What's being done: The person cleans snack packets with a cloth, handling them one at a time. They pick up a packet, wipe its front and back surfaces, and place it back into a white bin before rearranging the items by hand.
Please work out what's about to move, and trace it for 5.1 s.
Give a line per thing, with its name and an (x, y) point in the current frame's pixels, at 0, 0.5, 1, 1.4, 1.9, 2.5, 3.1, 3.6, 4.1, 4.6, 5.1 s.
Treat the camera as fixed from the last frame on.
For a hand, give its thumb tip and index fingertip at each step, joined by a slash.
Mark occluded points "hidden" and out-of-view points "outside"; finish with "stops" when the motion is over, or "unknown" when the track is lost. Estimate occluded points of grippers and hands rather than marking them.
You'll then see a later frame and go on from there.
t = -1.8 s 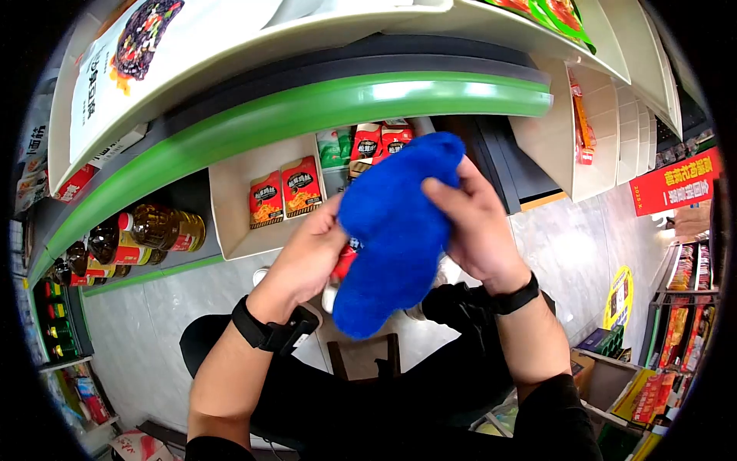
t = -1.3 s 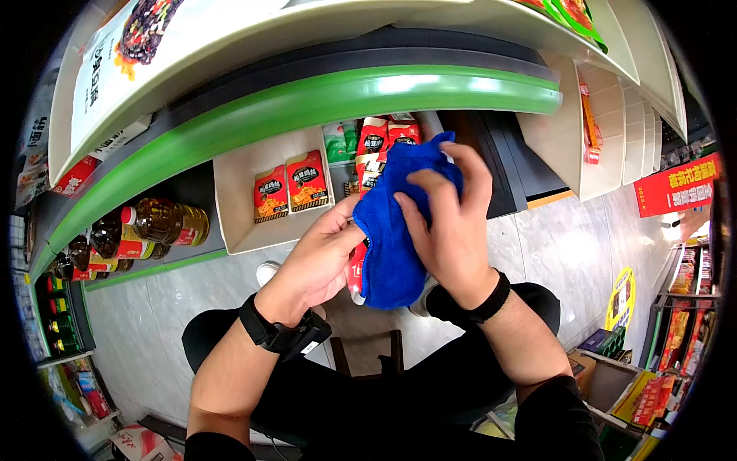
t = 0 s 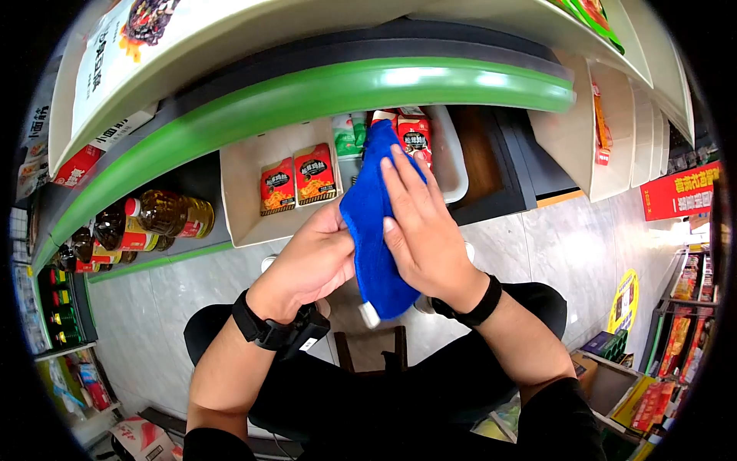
blue cleaning cloth: (380, 225) (374, 214) (394, 231) (437, 192) (409, 175) (420, 173) (395, 205) (426, 177) (395, 204) (424, 182) (389, 213)
red snack packet: hidden hidden (376, 219) (378, 214) (382, 216) (384, 225) (379, 243) (380, 248) (380, 259) (375, 246) (372, 257)
left hand: (373, 226)/(386, 192) (369, 244)/(387, 195) (385, 246)/(409, 197) (369, 220)/(384, 171) (369, 223)/(384, 176) (382, 215)/(395, 186) (381, 228)/(395, 213) (384, 229)/(394, 218) (386, 245)/(396, 236) (374, 237)/(385, 230) (375, 245)/(389, 236)
right hand: (385, 221)/(390, 160) (377, 237)/(372, 181) (406, 181)/(396, 186) (476, 147)/(448, 146) (411, 180)/(412, 147) (420, 169)/(420, 154) (382, 216)/(398, 189) (418, 175)/(419, 168) (382, 217)/(398, 197) (425, 186)/(422, 202) (376, 228)/(394, 205)

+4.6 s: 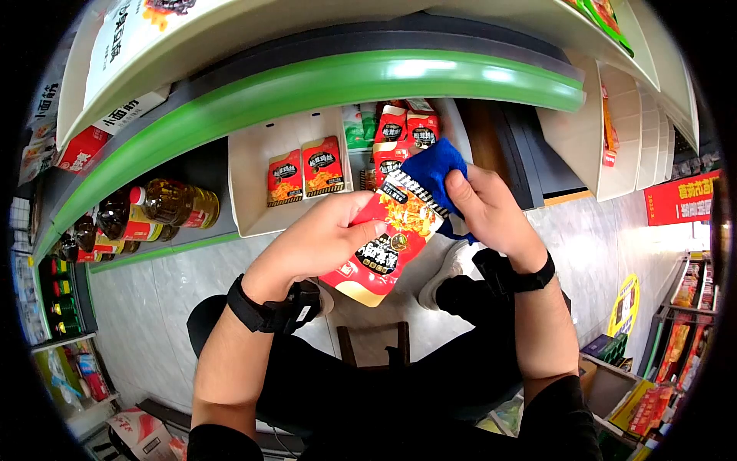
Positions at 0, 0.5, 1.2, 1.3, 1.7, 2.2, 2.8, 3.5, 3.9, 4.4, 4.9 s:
blue cleaning cloth: (436, 175) (401, 205) (415, 193) (413, 196) (418, 192) (413, 197) (405, 218) (448, 196) (451, 190) (414, 201) (420, 212)
red snack packet: (386, 237) (383, 249) (385, 231) (382, 239) (394, 233) (378, 206) (384, 241) (368, 187) (387, 210) (388, 249) (363, 191)
left hand: (386, 229)/(396, 222) (386, 237)/(400, 228) (385, 210)/(394, 206) (372, 204)/(378, 205) (381, 203)/(392, 202) (358, 175)/(369, 164) (367, 200)/(373, 210) (322, 155)/(341, 159) (357, 205)/(363, 185) (389, 244)/(400, 238) (353, 182)/(369, 171)
right hand: (438, 179)/(434, 195) (388, 219)/(406, 198) (397, 195)/(394, 194) (397, 198)/(393, 199) (400, 194)/(395, 188) (395, 198)/(389, 196) (386, 230)/(388, 222) (436, 169)/(425, 172) (436, 167)/(423, 170) (399, 215)/(401, 206) (410, 192)/(403, 187)

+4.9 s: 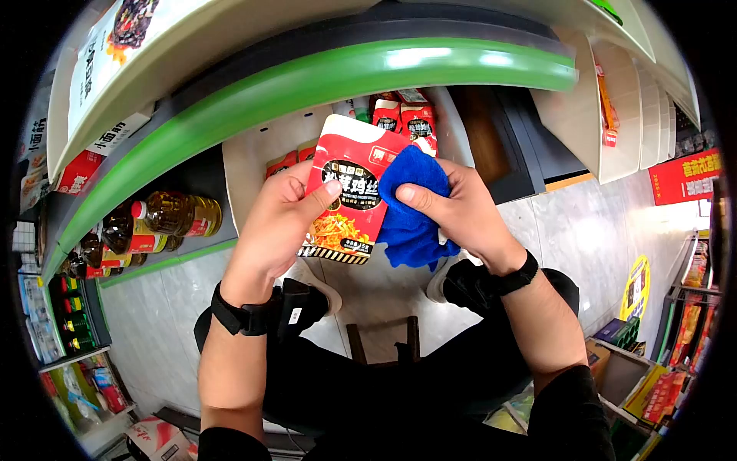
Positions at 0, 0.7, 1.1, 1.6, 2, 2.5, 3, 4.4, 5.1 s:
blue cleaning cloth: (411, 207) (425, 186) (426, 188) (429, 202) (404, 211) (425, 212) (446, 189) (372, 231) (382, 246)
red snack packet: (351, 190) (397, 237) (392, 238) (368, 227) (381, 258) (365, 240) (351, 231) (348, 185) (341, 182)
left hand: (340, 182)/(356, 169) (391, 243)/(405, 233) (384, 237)/(398, 226) (364, 220)/(376, 213) (378, 258)/(376, 258) (363, 230)/(373, 231) (347, 224)/(358, 222) (317, 162)/(344, 164) (306, 160)/(332, 158)
right hand: (397, 187)/(392, 182) (398, 202)/(396, 189) (401, 190)/(405, 203) (406, 188)/(407, 194) (384, 226)/(391, 219) (400, 214)/(402, 216) (439, 150)/(428, 165) (366, 280)/(354, 252) (363, 228)/(359, 231)

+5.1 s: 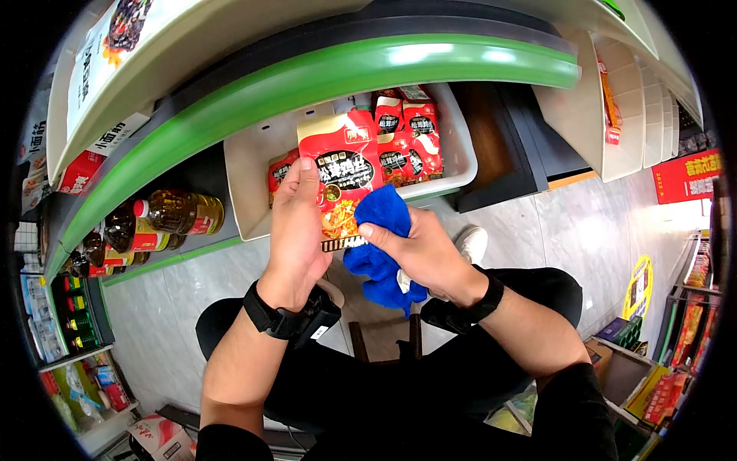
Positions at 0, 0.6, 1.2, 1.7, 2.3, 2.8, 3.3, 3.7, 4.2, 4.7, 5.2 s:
blue cleaning cloth: (383, 244) (358, 250) (357, 233) (407, 215) (470, 166) (447, 165) (366, 222) (385, 198) (351, 233) (385, 192) (412, 197)
red snack packet: (342, 180) (337, 190) (341, 188) (326, 195) (340, 205) (357, 210) (330, 205) (364, 259) (307, 190) (308, 253) (273, 264)
left hand: (307, 157)/(333, 155) (321, 152)/(344, 145) (296, 150)/(364, 153) (274, 139)/(342, 140) (299, 143)/(357, 152) (311, 144)/(373, 152) (314, 160)/(382, 182) (344, 166)/(402, 175) (308, 166)/(366, 181) (333, 165)/(395, 172) (314, 143)/(351, 162)
right hand: (364, 226)/(360, 229) (376, 268)/(368, 247) (355, 280)/(343, 231) (405, 218)/(410, 192) (508, 124)/(477, 121) (439, 169)/(420, 165) (337, 314)/(348, 239) (355, 244)/(379, 195) (340, 327)/(337, 265) (371, 224)/(382, 175) (451, 144)/(424, 146)

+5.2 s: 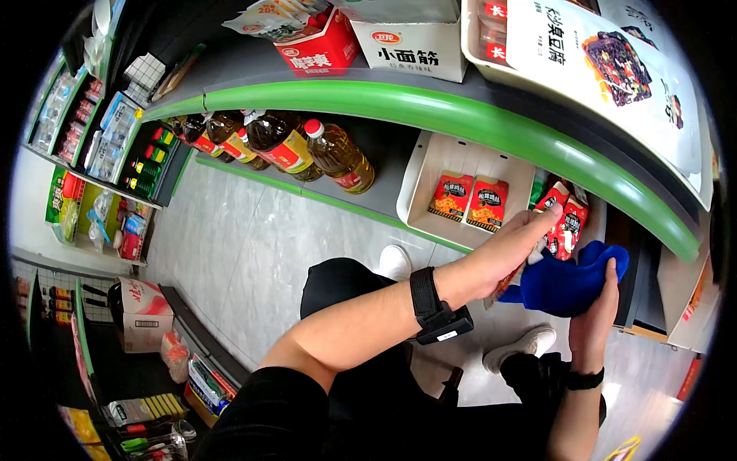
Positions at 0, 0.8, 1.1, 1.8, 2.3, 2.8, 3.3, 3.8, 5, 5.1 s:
blue cleaning cloth: (567, 281) (535, 314) (552, 300) (561, 295) (560, 295) (565, 295) (583, 284) (576, 279) (545, 259) (557, 259)
red snack packet: (509, 277) (555, 244) (555, 231) (462, 197) (463, 191) (460, 190) (514, 203) stops
left hand: (557, 207)/(552, 231) (557, 232)/(541, 212) (531, 240)/(533, 229) (447, 195)/(443, 185) (461, 222)/(464, 216) (465, 222)/(451, 218) (554, 301)/(566, 269) (568, 278)/(562, 278) (561, 213)/(569, 215) (560, 211)/(569, 213)
right hand: (613, 262)/(592, 250) (546, 279)/(541, 273) (567, 268)/(559, 272) (572, 266)/(564, 272) (571, 266)/(563, 272) (576, 266)/(568, 271) (592, 265)/(581, 263) (589, 290)/(588, 265) (565, 276)/(540, 299) (567, 269)/(537, 280)

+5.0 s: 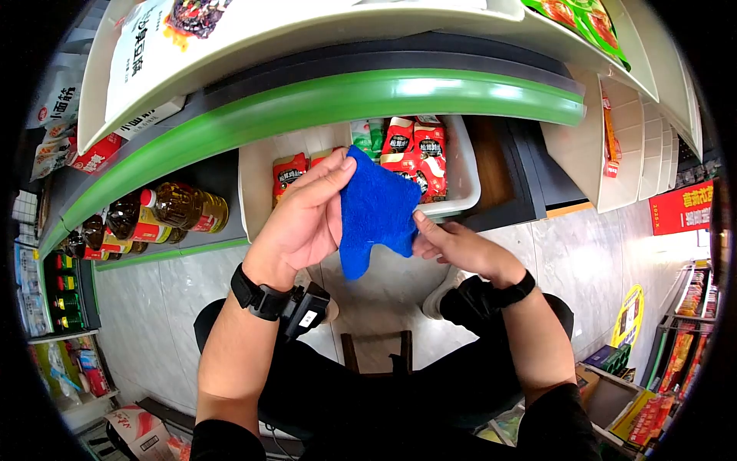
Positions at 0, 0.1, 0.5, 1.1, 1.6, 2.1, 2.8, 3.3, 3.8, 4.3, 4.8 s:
blue cleaning cloth: (375, 210) (375, 207) (374, 213) (366, 207) (396, 189) (425, 182) (423, 195) (429, 191) (457, 167) (413, 243) (444, 219)
left hand: (347, 160)/(368, 154) (346, 159)/(367, 152) (342, 159)/(364, 154) (333, 157)/(358, 157) (317, 149)/(328, 143) (317, 146)/(315, 142) (327, 169)/(326, 156) (323, 168)/(317, 164) (309, 152)/(318, 160) (366, 191)/(380, 193) (350, 172)/(370, 180)
right hand: (416, 212)/(413, 244) (415, 203)/(400, 226) (421, 201)/(408, 206) (404, 215)/(397, 219) (470, 176)/(463, 172) (512, 155)/(504, 161) (509, 172)/(505, 151) (504, 181)/(506, 160) (543, 141)/(520, 151) (466, 180)/(434, 188) (500, 180)/(484, 170)

